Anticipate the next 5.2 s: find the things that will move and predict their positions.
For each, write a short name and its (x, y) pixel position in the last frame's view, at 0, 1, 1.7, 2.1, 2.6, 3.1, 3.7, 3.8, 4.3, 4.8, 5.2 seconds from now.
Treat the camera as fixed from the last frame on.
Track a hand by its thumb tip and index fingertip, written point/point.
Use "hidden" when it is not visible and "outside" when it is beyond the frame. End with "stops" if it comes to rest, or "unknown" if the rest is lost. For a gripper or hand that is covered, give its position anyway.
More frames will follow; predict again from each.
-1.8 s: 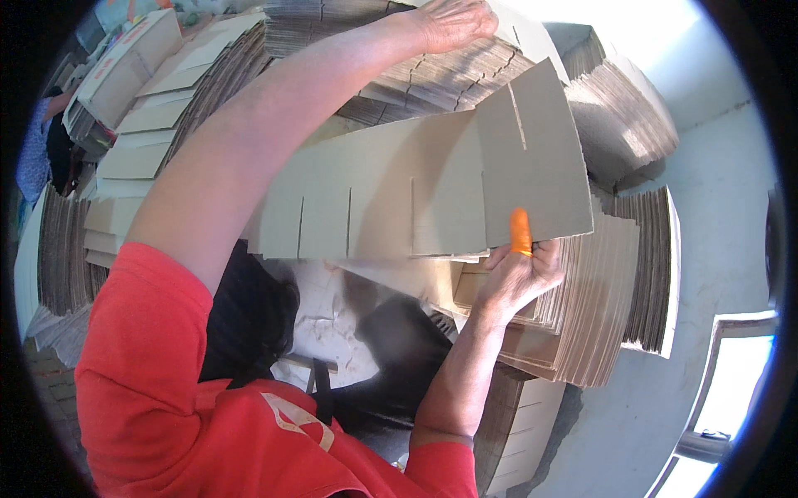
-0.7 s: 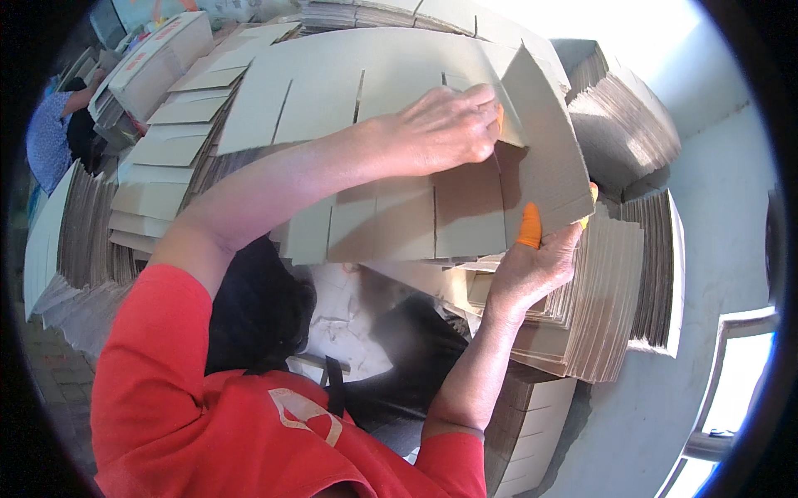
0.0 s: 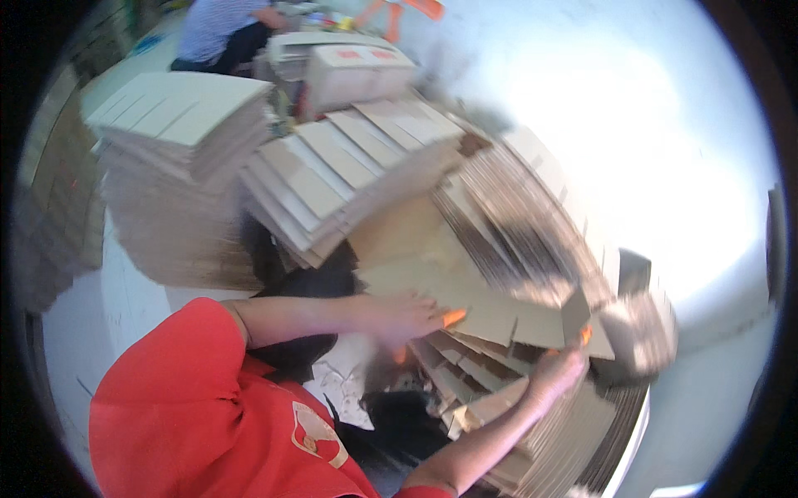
cardboard divider grid: (480, 349) (447, 303) (449, 321) (459, 302) (455, 305) (470, 308) (449, 287) (448, 284) (450, 277) stops
long slotted cardboard strip: (480, 305) (481, 268) (470, 277) (479, 253) (479, 257) (471, 235) stops
short slotted cardboard sheet: hidden hidden (544, 380) (544, 380) (546, 375) (562, 380) (544, 342) (537, 340) (531, 332) (533, 328) (526, 329)
left hand: (404, 354)/(465, 309) (409, 270)/(436, 239) (399, 246)/(393, 207) (408, 171)/(421, 173) (427, 172)/(430, 176) (455, 262)/(464, 247) (448, 331)/(451, 327) stops
right hand: (559, 348)/(573, 331) (477, 354)/(498, 335) (509, 397)/(521, 364) (507, 394)/(520, 362) (542, 408)/(558, 405) (573, 410)/(574, 417) (568, 388)/(599, 360) (562, 385)/(592, 357) (553, 375)/(580, 347) (551, 380)/(581, 351) (548, 383)/(576, 356)

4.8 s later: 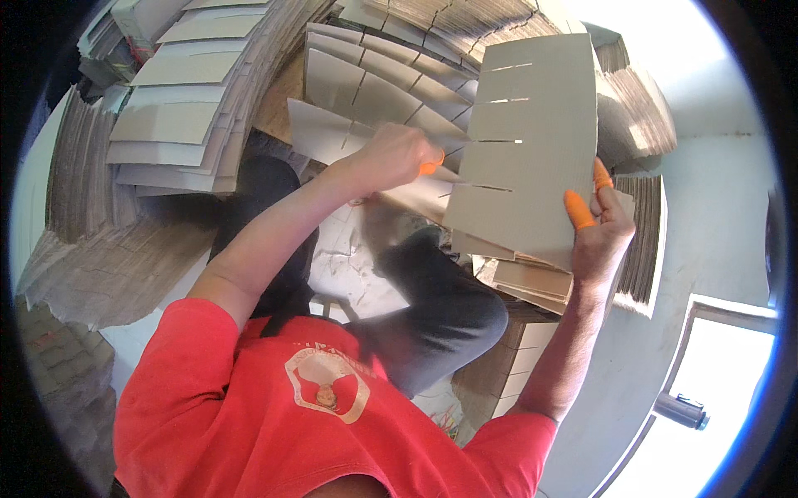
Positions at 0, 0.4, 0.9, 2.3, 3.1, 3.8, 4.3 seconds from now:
cardboard divider grid: (393, 106) (392, 104) (393, 103) (418, 121) (447, 139) (386, 112) (372, 104)
short slotted cardboard sheet: (530, 143) (522, 146) (490, 145) (481, 158) (485, 243) stops
short slotted cardboard sheet: hidden hidden (559, 169) (559, 169) (558, 183) (516, 127) (474, 109)
left hand: (419, 162)/(427, 162) (423, 166)/(425, 166) (426, 163)/(429, 165) (431, 59)/(442, 56) (463, 81)/(478, 50) (385, 150)/(395, 147) (385, 151)/(395, 147)
right hand: (569, 199)/(595, 160) (567, 204)/(590, 165) (514, 190)/(530, 151) (487, 197)/(499, 149) (567, 221)/(580, 222) (572, 187)/(599, 147) (531, 152)/(558, 103)

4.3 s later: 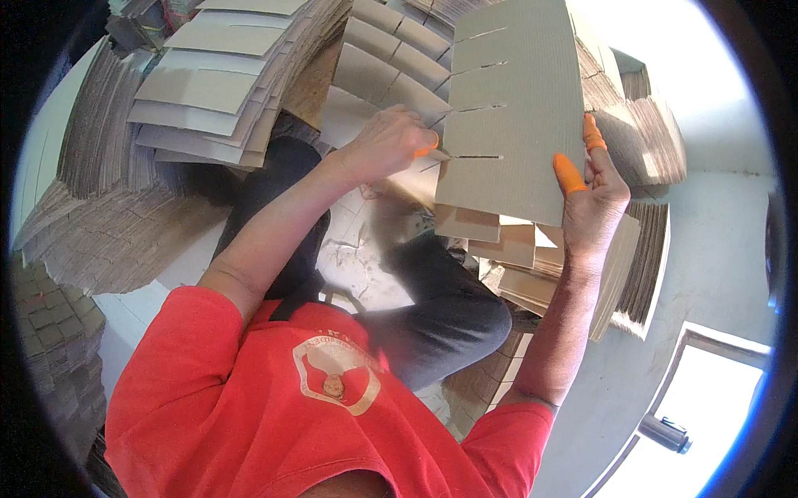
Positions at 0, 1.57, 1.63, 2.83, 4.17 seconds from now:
cardboard divider grid: (405, 100) (458, 145) (458, 145) (399, 114) (418, 107)
short slotted cardboard sheet: (511, 118) (445, 148) stops
short slotted cardboard sheet: hidden (563, 190) (563, 193) (496, 82) (418, 67)
left hand: (413, 147)/(423, 144) (410, 144)/(429, 114) (406, 138)/(423, 103) (384, 116)/(388, 108) (377, 110)/(389, 107)
right hand: (554, 164)/(583, 122) (568, 232)/(588, 234) (562, 236)/(582, 235) (560, 125)/(601, 102) (439, 102)/(458, 62)

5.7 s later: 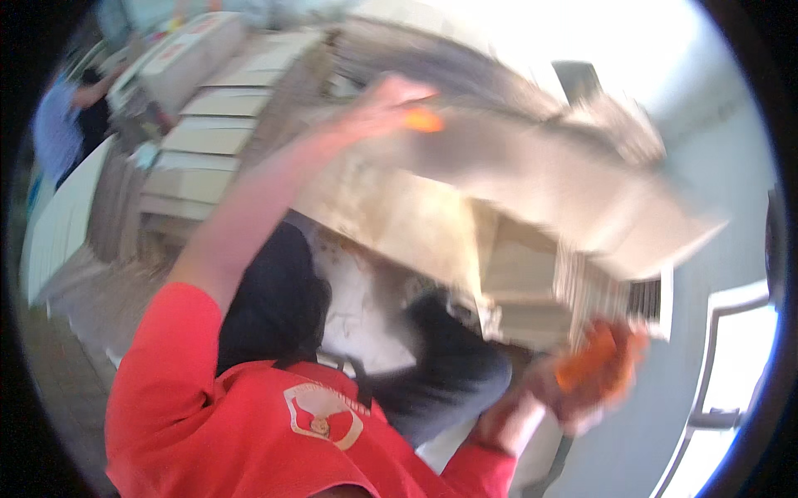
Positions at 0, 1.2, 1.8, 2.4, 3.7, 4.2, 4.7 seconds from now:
cardboard divider grid: (536, 174) (209, 129) (254, 98) stops
short slotted cardboard sheet: (521, 259) (560, 217) (613, 159) (592, 192) (567, 210) (583, 200) (581, 185)
left hand: (425, 122)/(424, 112) (297, 93)/(283, 85) (377, 59)/(361, 51) (558, 47)/outside (491, 65)/(512, 5) (535, 61)/(536, 26) (498, 69)/(500, 65)
right hand: (591, 315)/(619, 298) (569, 255)/(585, 262) (614, 228)/(621, 220) (571, 235)/(566, 251) (550, 234)/(546, 241) (561, 225)/(553, 228) (549, 220)/(542, 225)

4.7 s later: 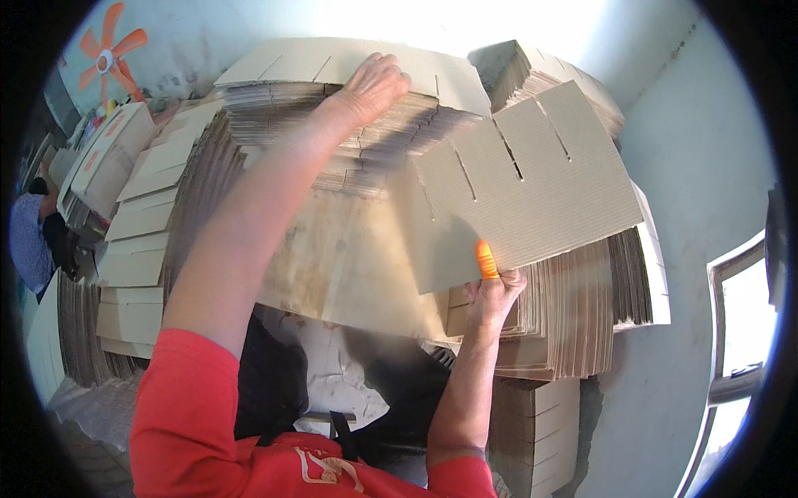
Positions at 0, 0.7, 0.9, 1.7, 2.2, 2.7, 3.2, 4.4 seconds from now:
short slotted cardboard sheet: (524, 187) (547, 192) (547, 190) (549, 182) (530, 173) (523, 175) (533, 181) (524, 196)
long slotted cardboard strip: (349, 65) (333, 103) (341, 122) (321, 180) (324, 239) (351, 238) (362, 232) (354, 270)
long slotted cardboard strip: hidden hidden hidden (354, 67) (354, 67) (355, 72) (350, 83) (328, 162)
left hand: (391, 87)/(394, 81) (383, 130)/(401, 114) (387, 158)/(390, 151) (375, 232)/(383, 213) (393, 289)/(408, 267) (392, 91)/(394, 78) (398, 105)/(403, 97) (381, 208)/(397, 190)
right hand: (487, 247)/(479, 256) (489, 245)/(481, 250) (485, 245)/(479, 245) (490, 263)/(485, 246) (476, 256)/(475, 240) (452, 247)/(458, 235) (462, 249)/(472, 234) (505, 260)/(495, 250)

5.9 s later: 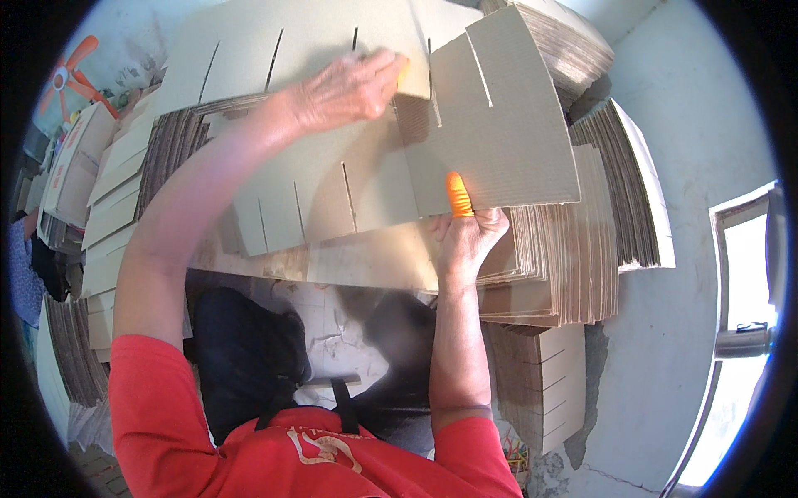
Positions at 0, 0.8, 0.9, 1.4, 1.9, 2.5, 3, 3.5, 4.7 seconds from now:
short slotted cardboard sheet: (493, 131) (480, 132) (472, 134) (455, 127) (458, 125) (461, 124) (419, 189) (434, 211) (425, 202)
long slotted cardboard strip: hidden hidden hidden hidden hidden hidden (323, 301) (320, 249) (322, 264)
long slotted cardboard strip: (324, 181) hidden hidden hidden hidden hidden (319, 287) (315, 212) (322, 219)
long slotted cardboard strip: (305, 44) (298, 153) (304, 163) (330, 191) (331, 186) (339, 202) (336, 253) (319, 180) (315, 179)
long slotted cardboard strip: hidden (311, 17) (311, 17) (298, 20) (293, 18) (294, 63) (302, 178) (305, 153) (308, 147)
left hand: (372, 87)/(388, 71) (380, 214)/(388, 193) (393, 225)/(400, 192) (353, 22)/(355, 19) (364, 7)/outside (368, 97)/(374, 88) (360, 205)/(363, 150) (278, 227)/(272, 181) (262, 208)/(257, 201)
right hand: (453, 193)/(452, 181) (468, 201)/(466, 179) (471, 206)/(461, 183) (456, 200)/(450, 180) (459, 199)/(452, 184) (455, 188)/(484, 165) (423, 179)/(423, 132) (410, 138)/(417, 119) (508, 219)/(524, 205)

